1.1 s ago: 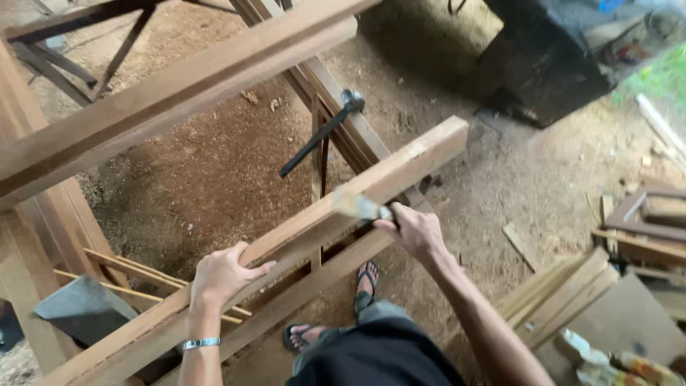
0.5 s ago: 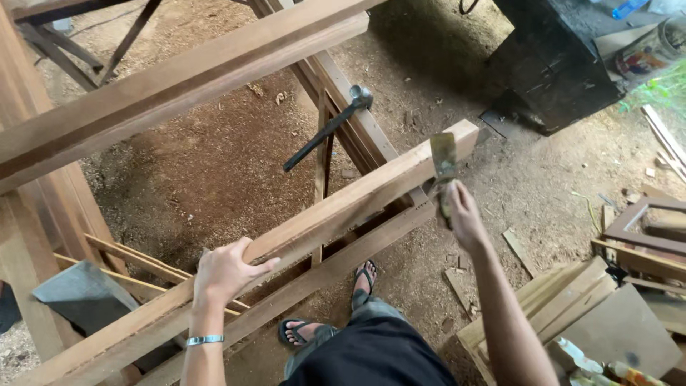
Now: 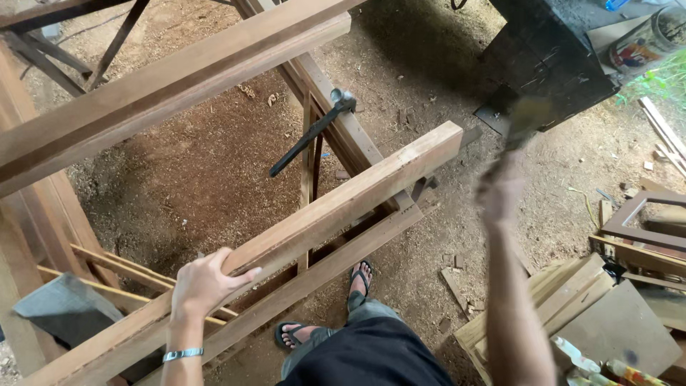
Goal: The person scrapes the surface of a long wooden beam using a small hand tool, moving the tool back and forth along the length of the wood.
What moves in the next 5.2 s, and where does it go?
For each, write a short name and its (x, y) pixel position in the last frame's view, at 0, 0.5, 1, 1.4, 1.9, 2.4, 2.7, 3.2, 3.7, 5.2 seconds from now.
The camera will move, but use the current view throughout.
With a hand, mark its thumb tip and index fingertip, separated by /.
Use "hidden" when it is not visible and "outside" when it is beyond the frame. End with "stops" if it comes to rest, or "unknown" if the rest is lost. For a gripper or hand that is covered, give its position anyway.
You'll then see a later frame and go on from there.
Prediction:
metal putty knife scraper: (518, 137) (415, 176) (423, 170) (456, 159) (471, 146) (401, 180) (400, 187) (518, 139) (440, 160) (416, 178)
left hand: (260, 274)/(230, 252) (262, 275)/(232, 257) (259, 280)/(230, 265) (253, 283)/(222, 262) (250, 285)/(221, 270) (254, 280)/(226, 261) (256, 276)/(225, 255) (257, 278)/(227, 258) (258, 279)/(224, 256) (256, 278)/(227, 261)
right hand: (469, 164)/(456, 186) (446, 179)/(435, 196) (438, 177)/(429, 189) (451, 173)/(441, 193) (444, 175)/(442, 190) (420, 185)/(414, 198) (425, 189)/(418, 201) (494, 167)/(477, 181) (456, 173)/(446, 190) (430, 194)/(430, 211)

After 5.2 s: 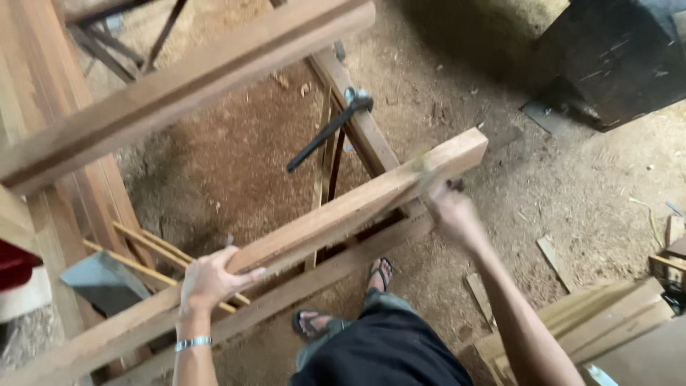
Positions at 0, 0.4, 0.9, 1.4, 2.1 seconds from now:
metal putty knife scraper: (431, 180) (412, 191) (501, 144) (480, 171) (519, 148)
right hand: (446, 198)/(445, 216) (440, 201)/(439, 219) (462, 179)/(454, 200) (503, 180)/(490, 203) (467, 179)/(459, 203)

